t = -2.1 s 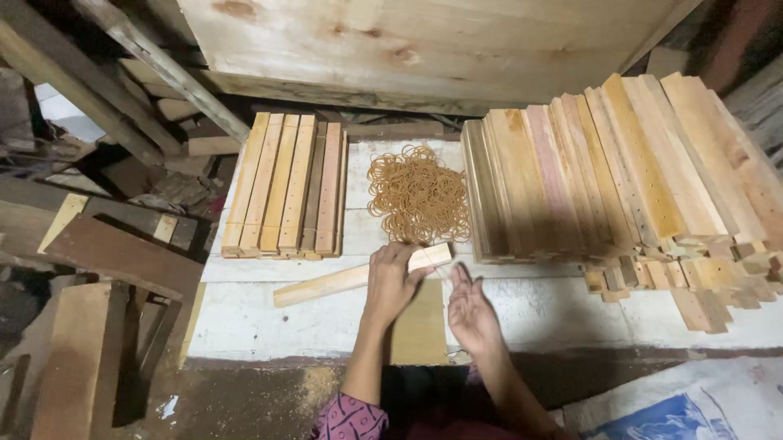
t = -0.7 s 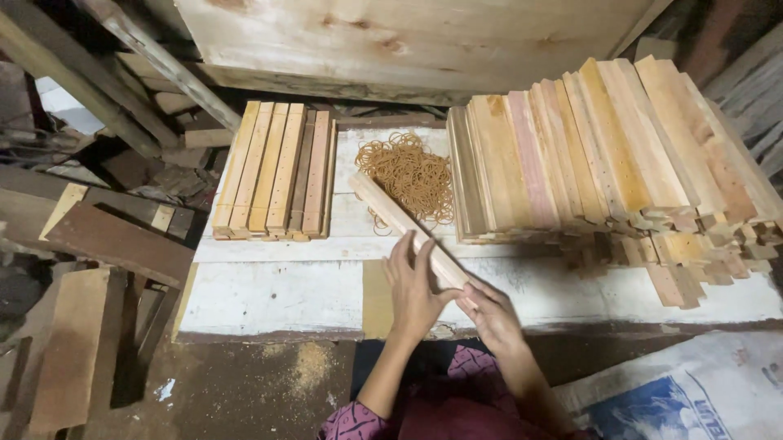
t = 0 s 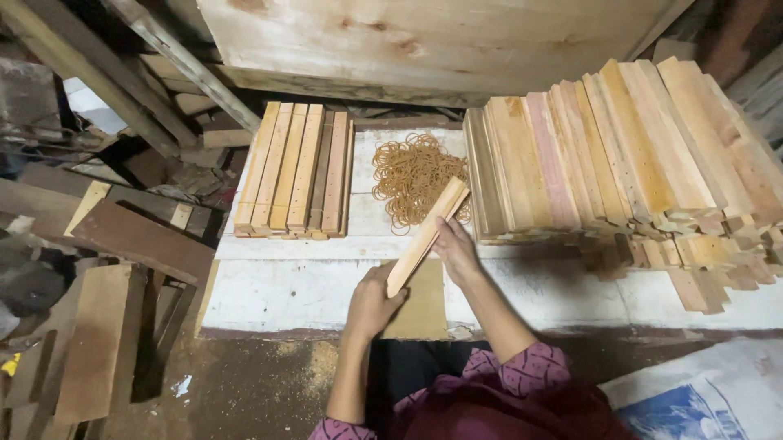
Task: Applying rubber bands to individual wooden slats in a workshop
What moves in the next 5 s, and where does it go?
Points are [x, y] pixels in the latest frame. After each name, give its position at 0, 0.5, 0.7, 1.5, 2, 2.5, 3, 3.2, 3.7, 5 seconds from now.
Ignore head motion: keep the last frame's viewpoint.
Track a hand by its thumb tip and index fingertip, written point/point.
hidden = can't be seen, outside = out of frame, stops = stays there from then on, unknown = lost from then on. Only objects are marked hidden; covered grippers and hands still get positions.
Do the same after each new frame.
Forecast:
pale wooden slat bundle: [426, 237] [398, 259] [386, 261] [375, 266] [376, 265] [374, 266] [376, 258] [370, 243] [376, 265] [379, 188]
tan rubber band: hidden hidden hidden [311, 276] [312, 276] [310, 276] [306, 270] [304, 267] [309, 274] [355, 129]
tan rubber band: hidden hidden hidden hidden [440, 217] [445, 221] [435, 253] [436, 256] [441, 256] [401, 238]
left hand: [408, 293]/[399, 262] [343, 286]/[348, 257] [327, 290]/[320, 265] [436, 267]/[432, 245] [435, 265]/[432, 244] [433, 266]/[431, 245] [437, 260]/[433, 230] [425, 228]/[419, 209] [442, 266]/[440, 238] [395, 240]/[391, 231]
right hand: [439, 219]/[440, 212] [457, 240]/[457, 233] [456, 242]/[455, 234] [444, 229]/[438, 231] [437, 217]/[437, 211] [441, 221]/[450, 220] [425, 272]/[423, 269] [474, 280]/[450, 312] [444, 245]/[445, 239] [403, 246]/[408, 226]

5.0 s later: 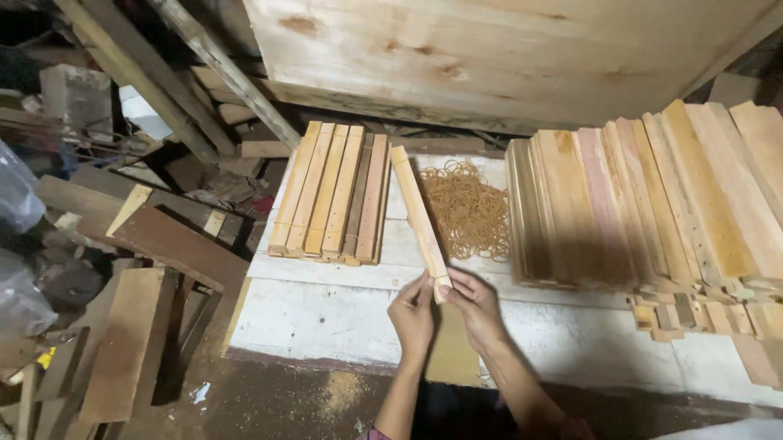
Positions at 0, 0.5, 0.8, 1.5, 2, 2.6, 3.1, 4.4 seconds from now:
pale wooden slat bundle: [420, 222] [372, 181] [370, 177] [367, 175] [365, 193] stops
tan rubber band: [439, 276] [371, 220] hidden hidden hidden hidden hidden hidden
left hand: [433, 279]/[430, 269] [360, 228]/[360, 223] [354, 228]/[353, 223] [351, 225]/[352, 230] [429, 243]/[426, 236] [670, 300]/[685, 297] [672, 286]/[680, 277] [602, 275]/[586, 252]
right hand: [441, 285]/[447, 263] [369, 237]/[378, 222] [364, 235]/[370, 218] [360, 236]/[360, 228] [432, 257]/[428, 240] [674, 308]/[674, 300] [697, 293]/[705, 280] [626, 289]/[644, 282]

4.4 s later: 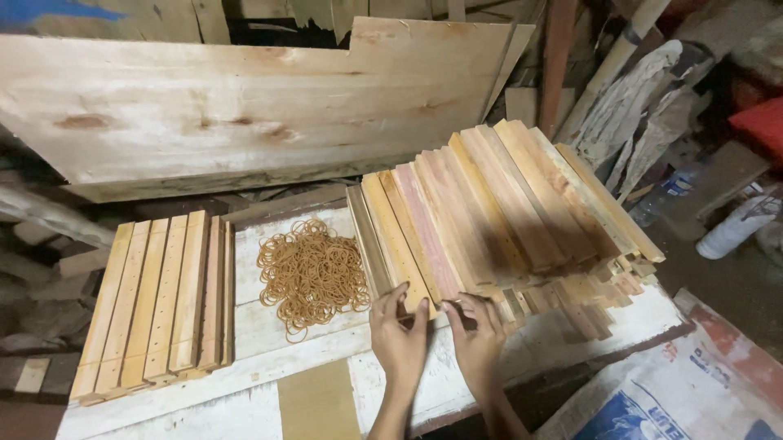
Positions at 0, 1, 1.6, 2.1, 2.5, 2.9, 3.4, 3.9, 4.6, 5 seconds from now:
pink wooden slat bundle: [426, 230] [405, 243] [395, 248] [349, 324] [296, 382] [294, 385] [294, 386] [269, 390] [246, 403] [245, 400]
tan rubber band: hidden hidden hidden hidden hidden hidden hidden hidden [327, 303] [332, 334]
left hand: [423, 301]/[407, 283] [424, 297]/[418, 282] [411, 311]/[399, 293] [290, 391]/[286, 372] [185, 427]/[169, 424] [200, 429]/[185, 430] [196, 434]/[186, 431] outside [319, 372]/[301, 347] [334, 347]/[327, 324]
right hand: [445, 308]/[456, 296] [430, 315]/[443, 295] [424, 318]/[431, 296] [362, 317]/[366, 294] [382, 357]/[386, 342] [378, 357]/[377, 343] [379, 354]/[382, 340] [353, 357]/[355, 340] [323, 308]/[324, 300] [341, 332]/[340, 327]

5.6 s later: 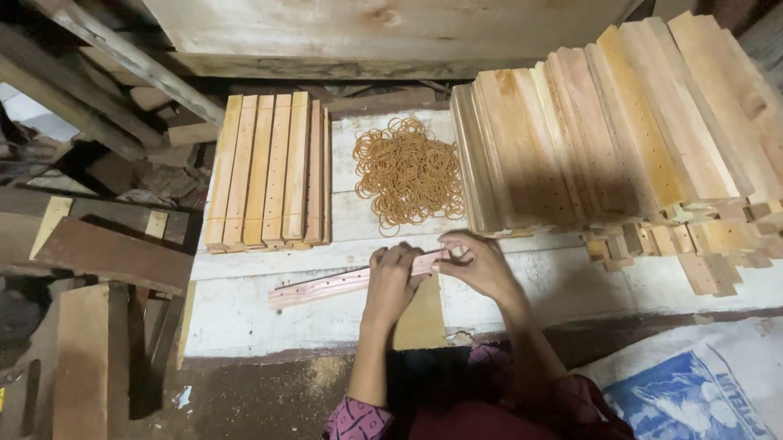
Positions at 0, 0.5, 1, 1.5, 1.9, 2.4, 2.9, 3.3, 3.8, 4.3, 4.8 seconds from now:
pink wooden slat bundle: [358, 279] [354, 267] [356, 277] [366, 294] [376, 309] [428, 264] [387, 261] [371, 278] [365, 282] [364, 280] [364, 286]
tan rubber band: [442, 254] [425, 268] [428, 256] [437, 285] [448, 314] [392, 314] [336, 315] [303, 296] [301, 297] [300, 296] [293, 302]
tan rubber band: hidden hidden hidden hidden hidden hidden hidden hidden hidden [411, 200] [441, 242]
left hand: [427, 279]/[422, 255] [419, 258]/[409, 235] [426, 274]/[422, 243] [431, 303]/[424, 276] [443, 330]/[442, 306] [460, 286]/[409, 256] [374, 286]/[375, 262] [386, 293]/[387, 264] [416, 280]/[412, 259] stops
right hand: [435, 269]/[439, 240] [434, 293]/[428, 311] [446, 247]/[446, 247] [439, 300]/[432, 274] [450, 302]/[443, 306] [438, 320]/[436, 294] [427, 231]/[429, 212] [450, 249]/[455, 237] [420, 219]/[416, 217] [413, 207]/[408, 186] [435, 239]/[446, 232]

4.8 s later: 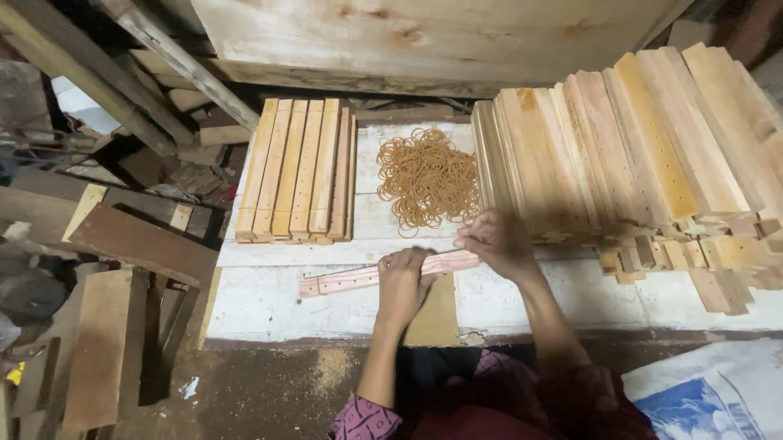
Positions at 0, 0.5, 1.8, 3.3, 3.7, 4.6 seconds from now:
pink wooden slat bundle: [388, 274] [386, 266] [391, 276] [354, 161] [340, 164] [332, 161]
tan rubber band: [462, 237] [454, 261] [463, 268] hidden hidden hidden
left hand: [437, 278]/[433, 254] [438, 267]/[427, 247] [445, 285]/[437, 264] [356, 211]/[356, 190] [321, 195]/[317, 176] [273, 192]/[240, 186]
right hand: [458, 234]/[468, 229] [447, 271]/[446, 254] [461, 281]/[461, 254] [360, 207]/[365, 194] [343, 199]/[352, 180] [329, 197]/[342, 166]

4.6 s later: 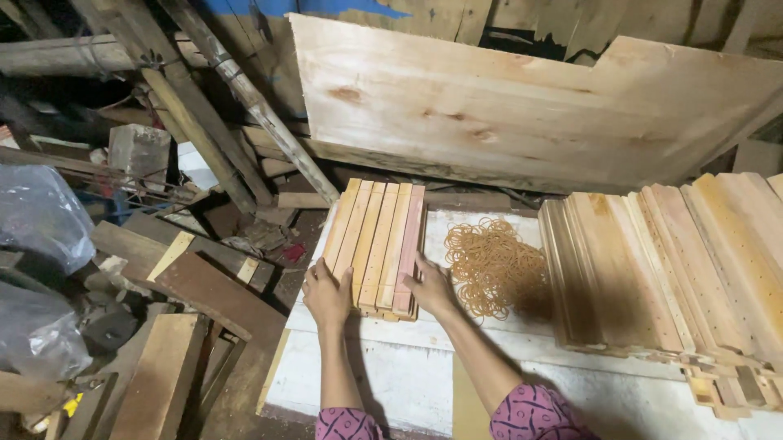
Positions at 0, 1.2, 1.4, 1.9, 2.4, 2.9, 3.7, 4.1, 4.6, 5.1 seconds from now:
tan drilled wooden slat bundle: hidden [743, 285] [743, 285] [749, 284] [745, 277] [710, 273] [549, 318] [468, 371] stops
left hand: [350, 269]/[321, 260] [733, 360]/[721, 328] [732, 369]/[726, 323] [745, 350]/[736, 333] [717, 337]/[712, 326] [690, 341]/[679, 310] [461, 346]/[454, 332] [380, 365]/[370, 362] [388, 367]/[371, 361] [387, 369]/[372, 367]
right hand: [402, 281]/[416, 253] outside outside outside outside [742, 358]/[741, 342] [604, 301]/[608, 282] [556, 386]/[557, 368] [563, 386]/[563, 371] [560, 379]/[563, 363]

